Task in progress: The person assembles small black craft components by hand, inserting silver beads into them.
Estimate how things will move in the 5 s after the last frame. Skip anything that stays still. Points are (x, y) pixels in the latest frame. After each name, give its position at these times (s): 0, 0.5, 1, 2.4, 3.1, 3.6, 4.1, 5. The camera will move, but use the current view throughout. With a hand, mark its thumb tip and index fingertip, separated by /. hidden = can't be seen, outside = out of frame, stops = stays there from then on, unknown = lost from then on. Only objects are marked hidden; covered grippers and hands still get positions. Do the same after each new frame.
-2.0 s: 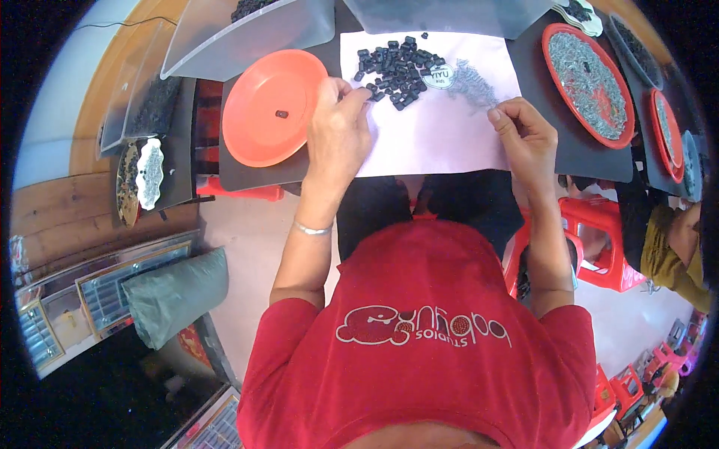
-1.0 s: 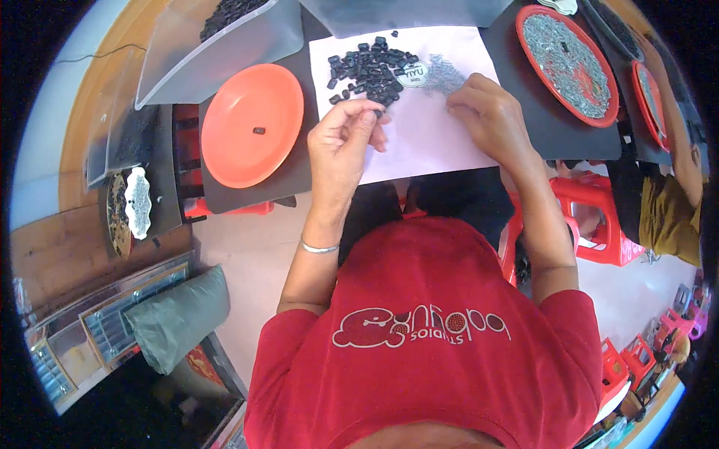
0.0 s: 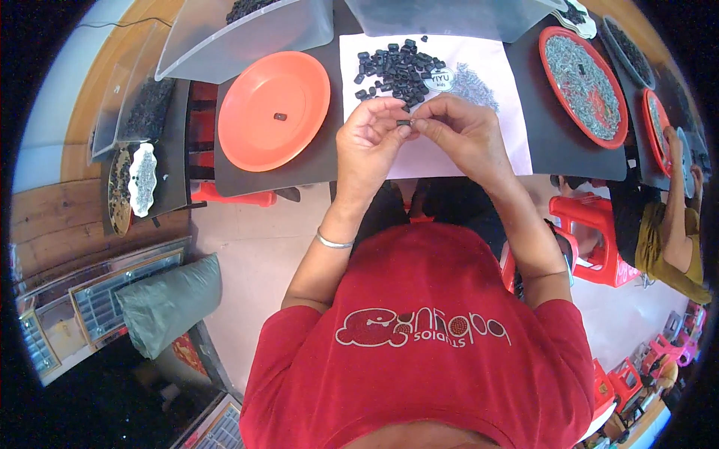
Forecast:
black plastic cord-lock housing: (403, 122) (409, 131) (410, 139) (393, 121) (399, 126) (402, 124) (398, 126) (396, 128)
left hand: (412, 129)/(403, 105) (411, 140)/(411, 124) (409, 149)/(407, 132) (390, 127)/(387, 115) (393, 128)/(393, 119) (396, 127)/(396, 123) (390, 124)/(390, 121) (391, 127)/(391, 129)
right hand: (421, 124)/(419, 118) (422, 130)/(421, 124) (423, 123)/(421, 118) (407, 119)/(405, 116) (410, 127)/(411, 126) (410, 128)/(411, 125) (410, 124)/(408, 121) (396, 136)/(404, 131)

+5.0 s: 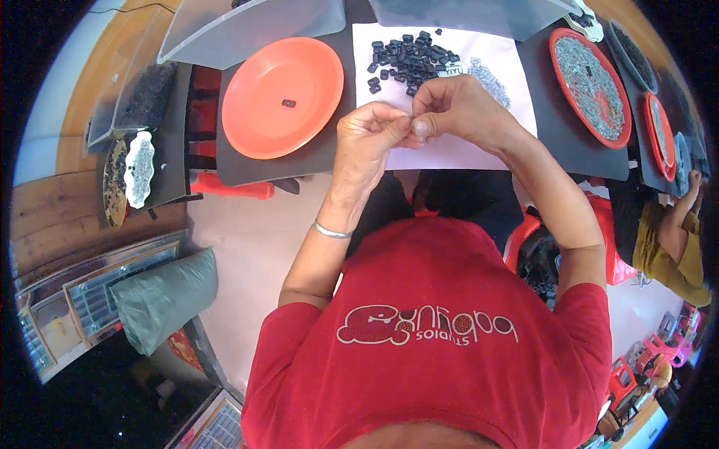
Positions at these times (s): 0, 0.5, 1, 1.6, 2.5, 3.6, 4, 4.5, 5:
black plastic cord-lock housing: (411, 119) (403, 112) (409, 113) (410, 113) (408, 118) (406, 110) (405, 109) (397, 109) (381, 106)
left hand: (405, 118)/(405, 120) (397, 112)/(396, 114) (397, 109)/(398, 109) (406, 112)/(405, 111) (396, 111)/(397, 113) (390, 111)/(400, 104) (399, 111)/(399, 104) (386, 107)/(387, 101) (367, 105)/(375, 98)
right hand: (411, 127)/(418, 122) (407, 124)/(414, 117) (421, 115)/(419, 110) (418, 115)/(421, 112) (418, 126)/(418, 127) (416, 104)/(412, 101) (414, 105)/(417, 107) (414, 109)/(410, 109) (431, 90)/(422, 96)

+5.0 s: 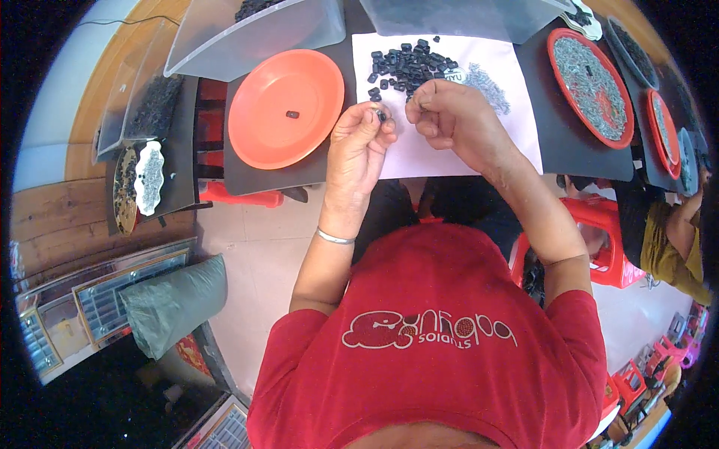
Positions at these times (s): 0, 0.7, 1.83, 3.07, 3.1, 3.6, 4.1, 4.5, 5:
right hand: (428, 98)/(420, 104) (397, 122)/(393, 111) (398, 114)/(394, 111) (417, 108)/(408, 110) (416, 108)/(407, 109) (418, 103)/(407, 105) (413, 106)/(404, 98) (409, 111)/(398, 101) (404, 111)/(398, 102)

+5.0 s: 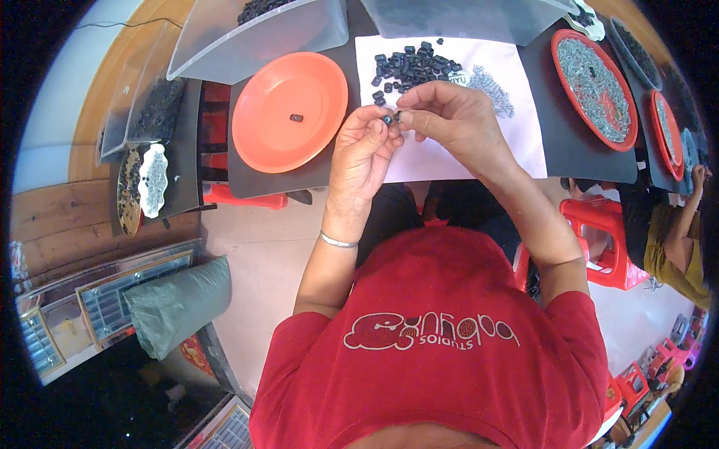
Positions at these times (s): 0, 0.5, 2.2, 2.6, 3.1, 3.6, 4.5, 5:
black plastic cord-lock housing: (388, 119) (394, 120) (401, 120) (403, 116) (396, 118) stops
left hand: (376, 123)/(380, 113) (382, 124)/(385, 114) (388, 122)/(391, 113) (394, 119)/(394, 112) (382, 120)/(385, 110) stops

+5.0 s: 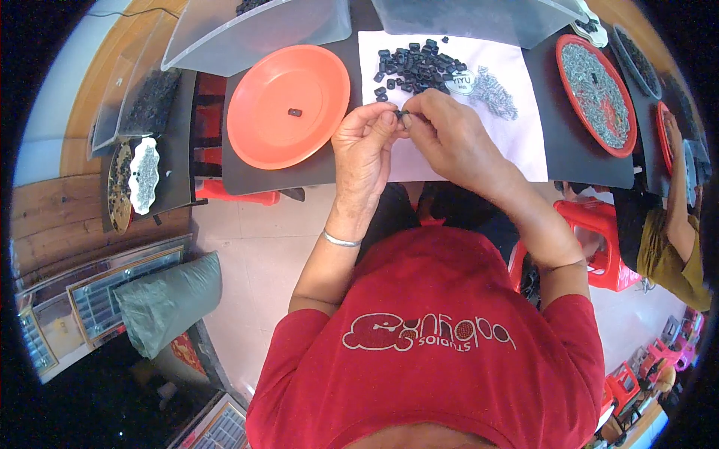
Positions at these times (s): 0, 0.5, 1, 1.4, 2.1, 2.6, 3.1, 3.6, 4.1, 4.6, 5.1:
black plastic cord-lock housing: (399, 114) (413, 122) (414, 127) (415, 127) (291, 99) (291, 71) stops
black plastic cord-lock housing: (382, 98) (382, 98) (382, 98) (382, 98) (382, 98) (383, 97) (398, 108) (426, 117) (429, 119) (444, 144) (441, 153)
tiny silver spring: hidden hidden hidden hidden hidden hidden hidden hidden (440, 115) (446, 142) (442, 154)
left hand: (385, 116)/(388, 105) (407, 123)/(408, 115) (405, 126)/(408, 120) (409, 127)/(412, 121) (299, 98)/(294, 87) (380, 102)/(379, 95) (391, 113)/(395, 103) (416, 116)/(427, 107) (418, 124)/(424, 109) (437, 145)/(438, 124) (440, 161)/(441, 142)
right hand: (413, 123)/(414, 115) (424, 127)/(424, 129) (428, 130)/(424, 125) (421, 127)/(418, 123) (458, 173)/(456, 167) (506, 137)/(506, 127) (476, 107)/(479, 104) (486, 111)/(486, 106) (452, 122)/(445, 112) (455, 143)/(454, 138) (470, 106)/(464, 88)

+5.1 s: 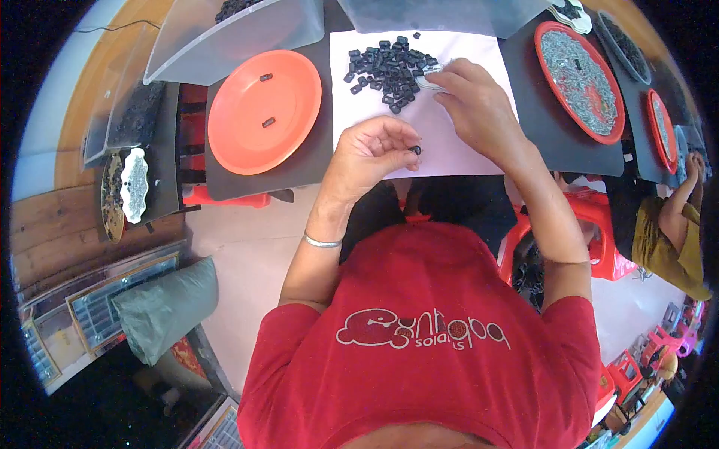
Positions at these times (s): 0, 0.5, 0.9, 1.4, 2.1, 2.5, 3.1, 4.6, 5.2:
black plastic cord-lock housing: (416, 149) (416, 149) (406, 127) (385, 108) (386, 108) (383, 111) (391, 117) (382, 109) (388, 113)
small black plastic plunger: (417, 35) (417, 35) (416, 34) hidden hidden (400, 97) (398, 116) (387, 106) (390, 108)
tiny silver spring: (417, 149) (418, 149) (407, 126) hidden hidden hidden hidden hidden hidden
left hand: (415, 156)/(415, 138) (415, 158)/(415, 139) (401, 135)/(405, 121) (372, 108)/(386, 98) (373, 109)/(391, 99) (368, 109)/(379, 104) (378, 113)/(387, 109) (369, 111)/(377, 102) (375, 116)/(379, 106)
right hand: (445, 99)/(437, 82) (384, 100)/(368, 70) (434, 41)/(420, 34) (433, 43)/(423, 35) (435, 40)/(430, 35) (412, 99)/(404, 91) (407, 113)/(403, 105) (401, 108)/(395, 103) (398, 113)/(396, 103)

